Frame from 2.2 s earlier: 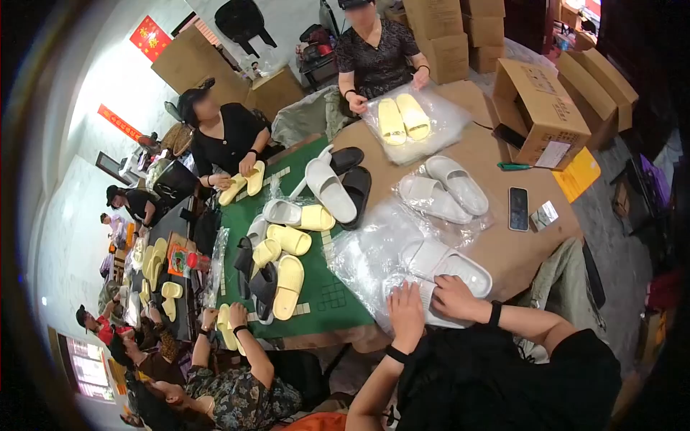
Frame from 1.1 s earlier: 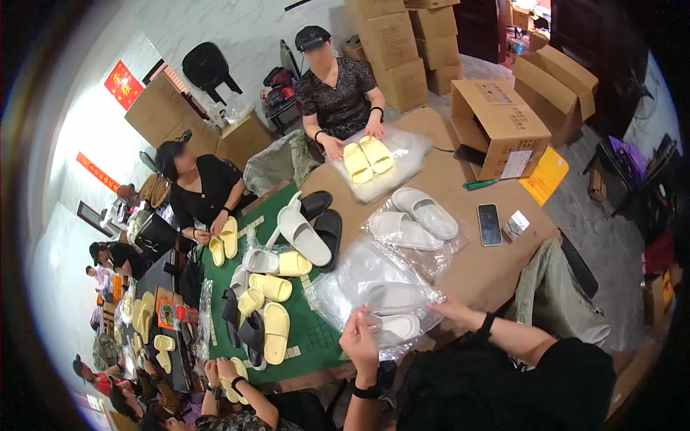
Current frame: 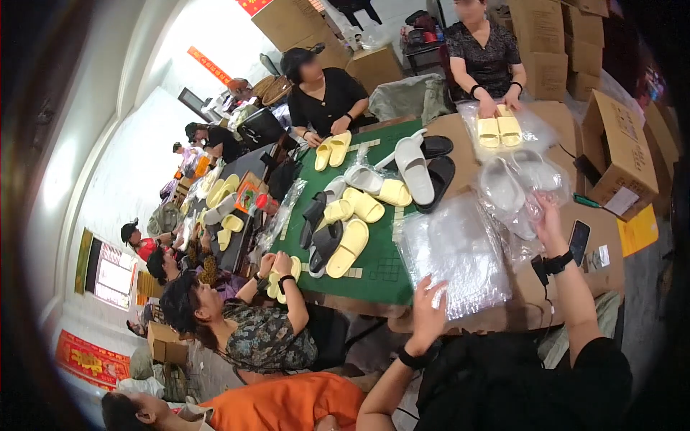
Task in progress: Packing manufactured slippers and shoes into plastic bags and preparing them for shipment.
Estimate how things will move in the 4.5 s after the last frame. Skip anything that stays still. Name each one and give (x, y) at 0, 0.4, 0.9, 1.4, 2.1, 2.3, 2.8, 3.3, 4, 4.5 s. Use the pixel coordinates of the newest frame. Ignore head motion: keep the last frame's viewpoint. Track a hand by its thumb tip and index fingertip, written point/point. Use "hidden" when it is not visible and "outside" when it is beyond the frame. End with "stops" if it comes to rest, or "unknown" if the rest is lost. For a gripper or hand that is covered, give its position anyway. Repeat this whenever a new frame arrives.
pair of black slippers: (319, 233) (319, 233) (322, 227) (314, 216) (430, 263) (461, 272) (463, 277) (457, 274) (424, 287) (423, 298)
left hand: (445, 294)/(446, 282) (364, 263)/(359, 255) (340, 242)/(327, 246) (320, 215)/(326, 221) (419, 278)/(427, 270) (409, 299)/(410, 294) (457, 318)/(456, 311) (434, 309)/(435, 302) (486, 308)/(485, 280) (490, 315)/(490, 289)
right hand: (540, 200)/(539, 195) (552, 227)/(547, 225) (480, 328)/(481, 324) (485, 311)/(486, 308) (438, 298)/(444, 265) (477, 282)/(481, 264) (491, 275)/(498, 257) (462, 286)/(458, 280) (413, 267)/(407, 270) (406, 298)/(401, 289)

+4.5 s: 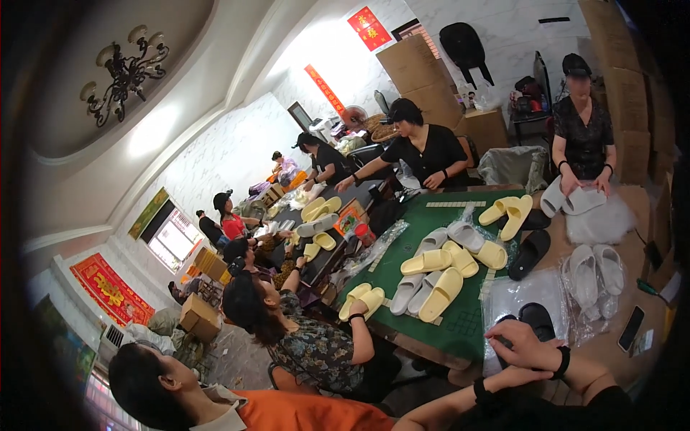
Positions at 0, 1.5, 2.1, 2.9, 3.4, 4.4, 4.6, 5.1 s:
pair of black slippers: (525, 334) (526, 338) (524, 340) (526, 336) (527, 334) (522, 333) (523, 338) (515, 359)
left hand: (550, 374)/(555, 353) (492, 381)/(496, 375) unknown
right hand: (494, 343)/(492, 334) (528, 364)/(531, 351) (522, 354)/(525, 343) (525, 357)/(530, 341) (525, 357)/(530, 338) (516, 356)/(520, 344) (497, 379)/(490, 361) (456, 389)/(460, 376)

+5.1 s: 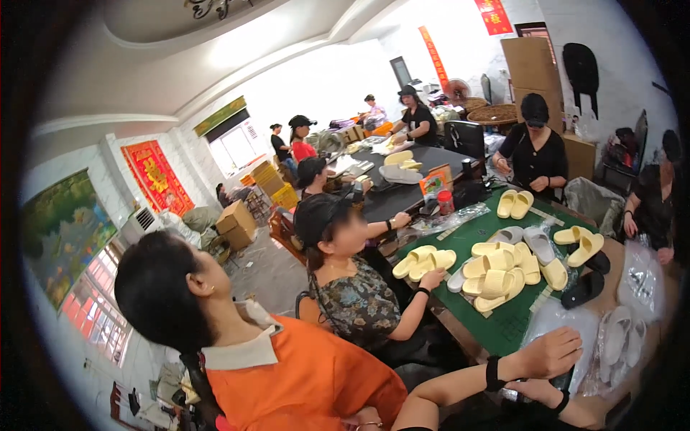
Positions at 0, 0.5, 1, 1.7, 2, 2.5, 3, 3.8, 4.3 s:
pair of black slippers: (558, 375) (554, 380) (550, 365) (548, 369) (551, 366) (554, 384) (551, 394) (540, 419) (541, 409)
left hand: (567, 361)/(577, 348) (557, 371)/(563, 358) (525, 388)/(528, 382) (509, 400)/(516, 391) (512, 404)/(521, 392) (505, 402)/(508, 396) (504, 401)/(515, 389) (517, 384)/(521, 381) (534, 355)/(532, 354)
right hand: (502, 384)/(503, 374) (500, 394)/(501, 386) (534, 382)/(537, 375) (538, 378)/(546, 376) (548, 378)/(556, 373) (556, 397)/(559, 389) (557, 401)/(557, 395) (548, 420)/(542, 419) (549, 412)/(545, 405)

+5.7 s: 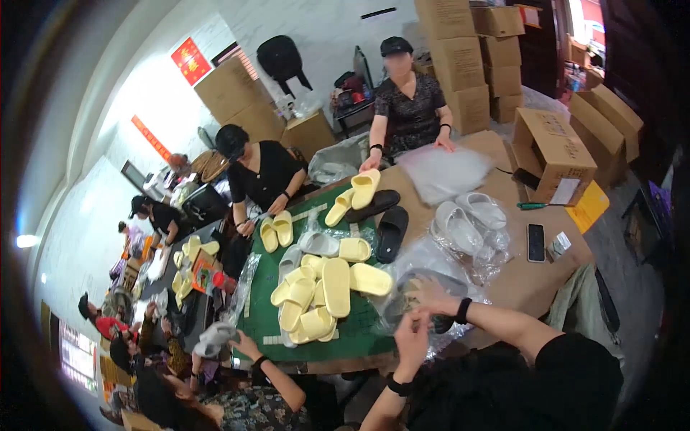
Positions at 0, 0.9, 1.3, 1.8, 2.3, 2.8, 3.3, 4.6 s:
pair of black slippers: (423, 304) (421, 328) (409, 333) (450, 204) (460, 221) stops
clear plastic bag: (426, 296) (415, 321) (413, 326) (453, 211) (463, 225) stops
left hand: (428, 317)/(427, 317) (450, 313)/(447, 308) (464, 321)/(459, 305) (433, 339)/(431, 332) (427, 341)/(427, 336) (425, 342)/(424, 337) (427, 344)/(427, 340) (442, 340)/(441, 336)
right hand: (414, 304)/(411, 296) (453, 287)/(444, 298) (440, 281)/(437, 280) (493, 220)/(488, 216) (486, 216)/(482, 216) (505, 223)/(500, 221) (494, 232)/(490, 237) (496, 246)/(483, 250)

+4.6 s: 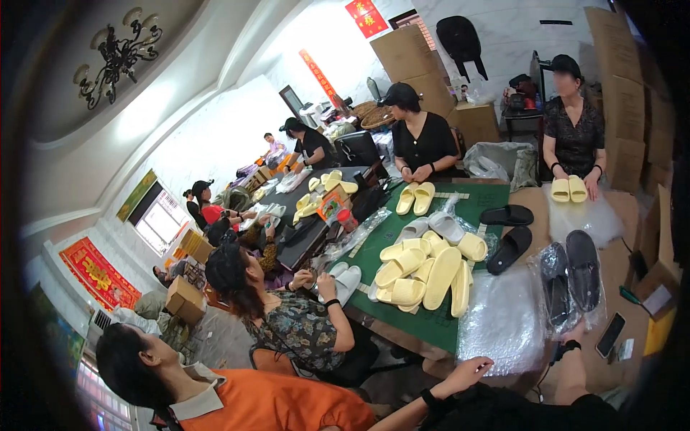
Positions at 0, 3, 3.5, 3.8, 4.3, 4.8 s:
pair of black slippers: (569, 275) outside outside outside outside hidden
clear plastic bag: (569, 283) outside outside outside outside hidden
grey-green woven sack: hidden hidden outside outside outside (591, 399)
left hand: (490, 365)/(492, 362) (507, 409)/(508, 405) (494, 410)/(495, 407) outside outside (472, 342)/(463, 323)

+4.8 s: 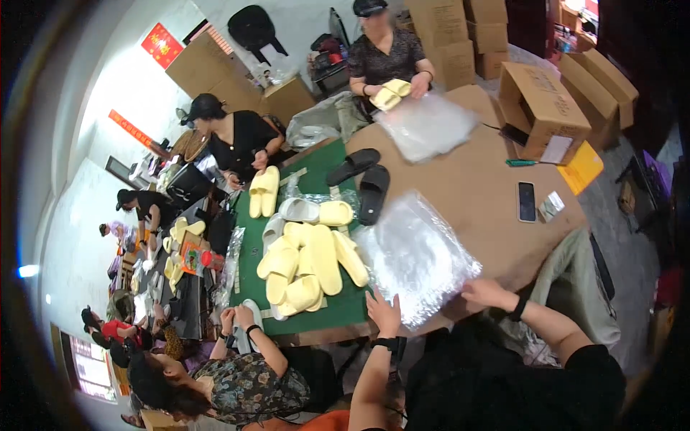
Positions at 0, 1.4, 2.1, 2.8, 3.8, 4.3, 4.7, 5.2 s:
pale yellow slipper: (326, 260) (382, 270) (381, 277) (352, 272) (417, 270) (454, 298) (467, 311) (470, 312)
pale yellow slipper: (350, 259) (412, 227) (417, 237) (411, 217) (439, 246) (442, 279) (459, 286) (452, 290)
left hand: (397, 296)/(374, 286) (371, 318)/(369, 287) (383, 297)/(380, 294) (357, 291)/(359, 289) (431, 319)/(435, 308) (424, 311)/(423, 303) (421, 300)/(422, 280) (405, 286)/(403, 288)
right hand: (464, 296)/(464, 288) (441, 238)/(423, 237) (443, 248)/(437, 239) (442, 233)/(441, 226) (426, 276)/(418, 269) (457, 288)/(449, 288) (469, 299)/(465, 299) (472, 299)/(464, 300)

